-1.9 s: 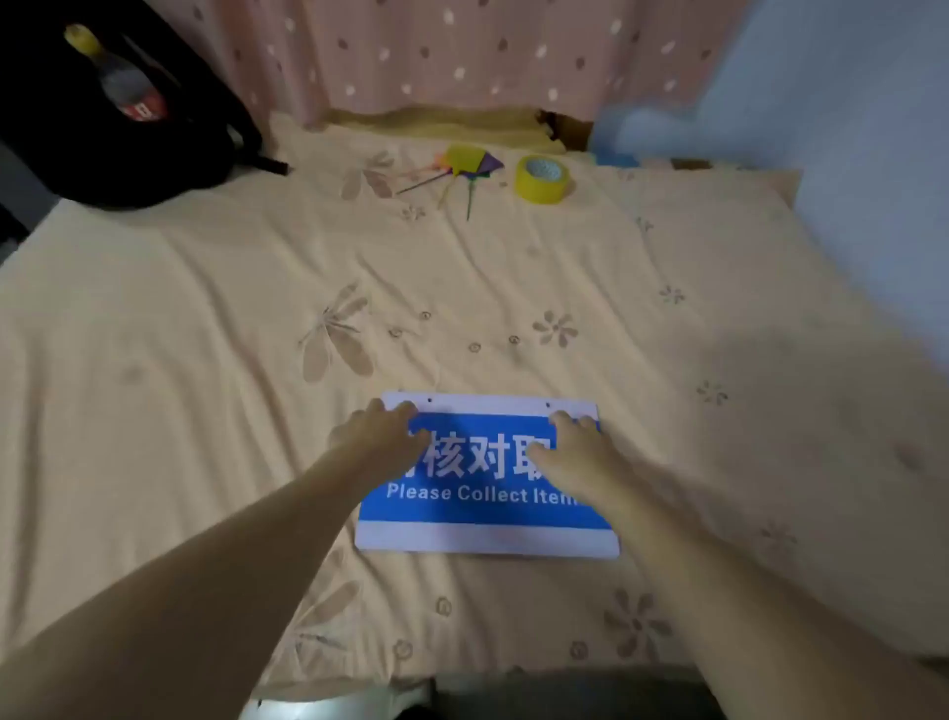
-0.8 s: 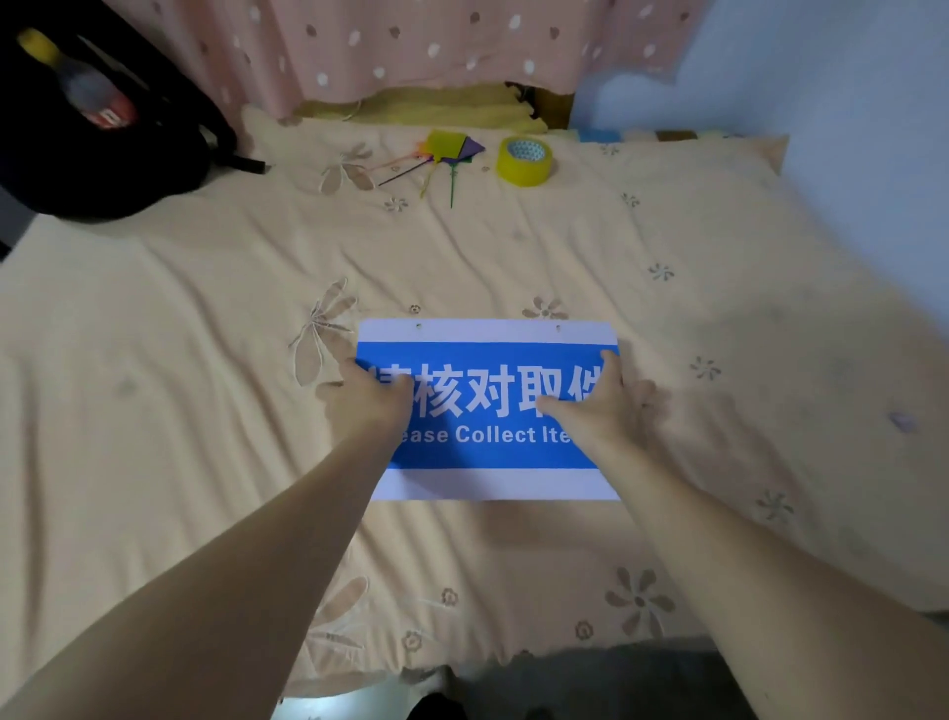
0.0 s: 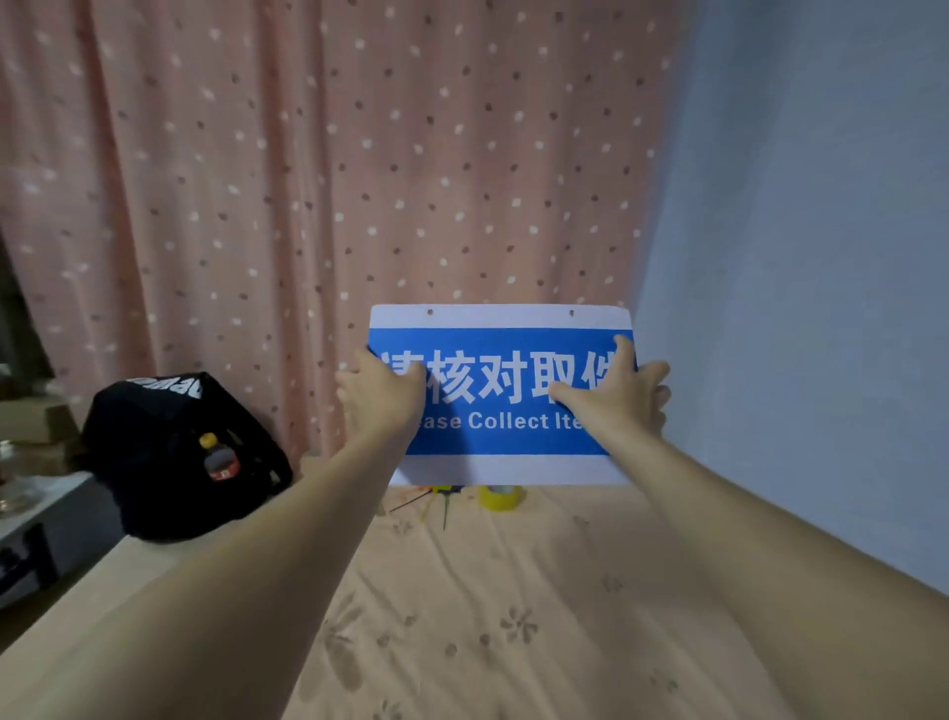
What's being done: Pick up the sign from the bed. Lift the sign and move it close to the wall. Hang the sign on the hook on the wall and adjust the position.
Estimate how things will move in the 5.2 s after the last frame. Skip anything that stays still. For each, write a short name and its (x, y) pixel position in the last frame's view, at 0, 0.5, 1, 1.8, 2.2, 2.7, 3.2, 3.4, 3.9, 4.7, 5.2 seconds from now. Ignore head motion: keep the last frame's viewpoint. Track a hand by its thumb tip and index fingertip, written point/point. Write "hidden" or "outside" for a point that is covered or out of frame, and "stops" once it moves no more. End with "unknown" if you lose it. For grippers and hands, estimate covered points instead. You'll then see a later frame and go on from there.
blue and white sign: (501, 392) (510, 342) (562, 343) hidden hidden hidden hidden hidden hidden hidden hidden
left hand: (413, 362)/(381, 356) (413, 308)/(373, 300) (468, 310)/(432, 304) outside unknown
right hand: (553, 385)/(616, 341) (564, 334)/(637, 289) (627, 332)/(705, 287) unknown

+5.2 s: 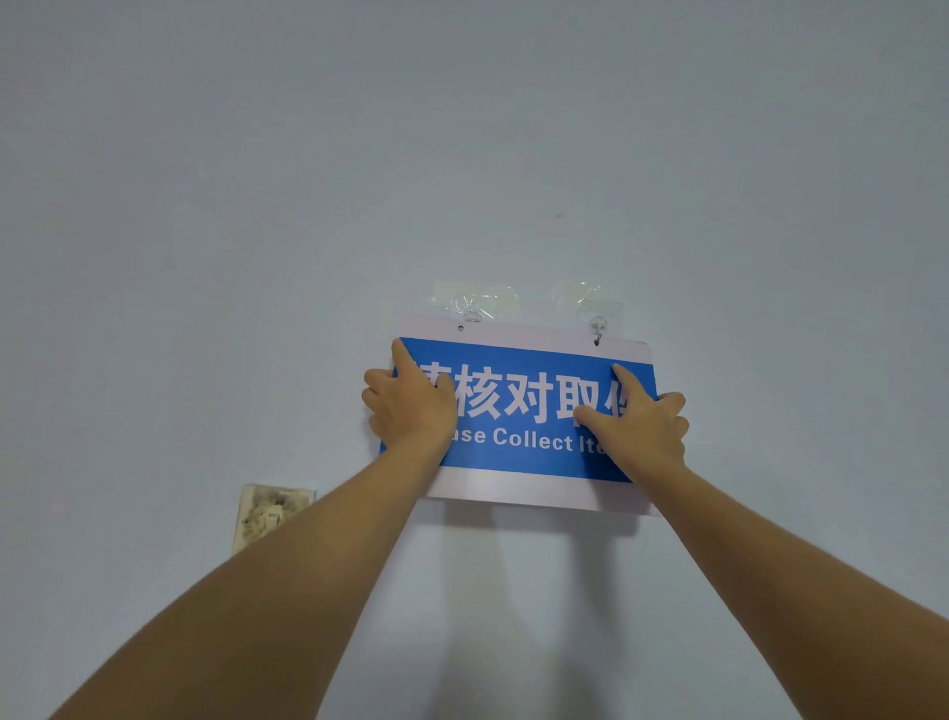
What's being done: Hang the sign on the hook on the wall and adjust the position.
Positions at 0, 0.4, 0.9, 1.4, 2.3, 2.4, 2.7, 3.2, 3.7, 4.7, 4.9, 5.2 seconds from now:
blue and white sign: (525, 411) (532, 411) (531, 411) (532, 400) (541, 418) (538, 427) (538, 413) (533, 406) (536, 407) (530, 401) stops
left hand: (437, 372)/(395, 343) (444, 372)/(403, 342) (439, 374)/(399, 346) (442, 360)/(406, 337) (445, 388)/(407, 364) (442, 394)/(407, 372) (442, 382)/(404, 353) (440, 372)/(402, 347) (444, 373)/(408, 349) (442, 357)/(410, 335) stops

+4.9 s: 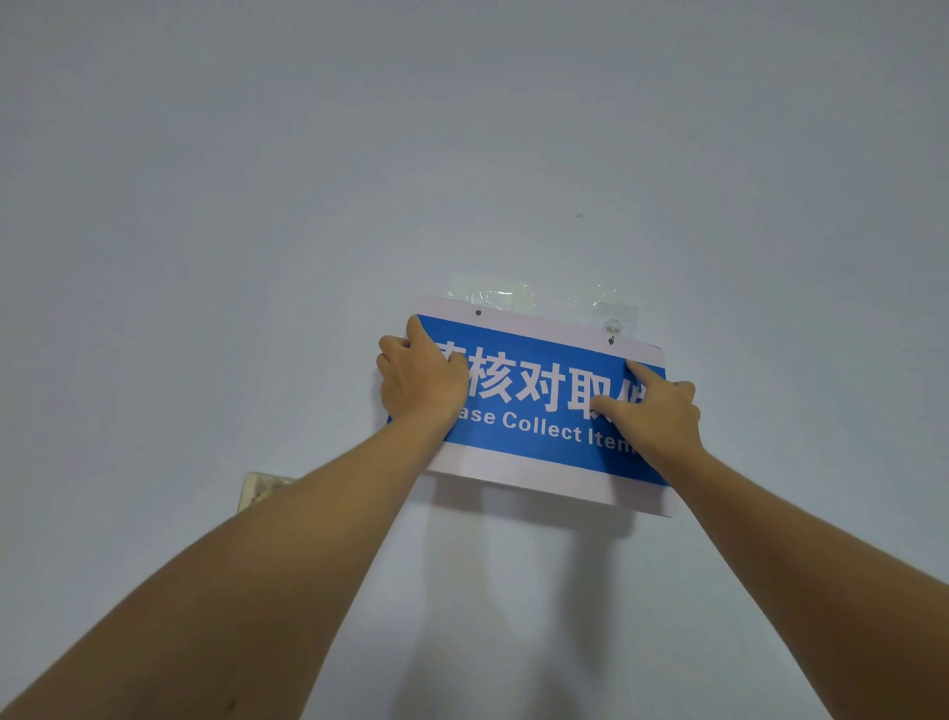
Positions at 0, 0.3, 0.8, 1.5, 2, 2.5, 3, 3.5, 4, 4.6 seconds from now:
blue and white sign: (537, 399) (539, 401) (544, 409) (551, 418) (555, 416) (552, 409) (556, 413) (550, 416) stops
left hand: (451, 350)/(418, 324) (451, 350)/(419, 326) (451, 367)/(414, 338) (456, 387)/(417, 359) (463, 382)/(418, 344) (463, 371)/(418, 331) (464, 376)/(423, 343) (459, 378)/(419, 345) (459, 395)/(423, 365) (476, 410)/(442, 383)
right hand: (595, 394)/(635, 358) (596, 394)/(636, 358) (601, 397)/(638, 360) (610, 398)/(644, 359) (610, 401)/(642, 364) (606, 404)/(642, 365) (616, 394)/(649, 359) (613, 405)/(645, 366) (606, 424)/(633, 387) (617, 452)/(637, 408)

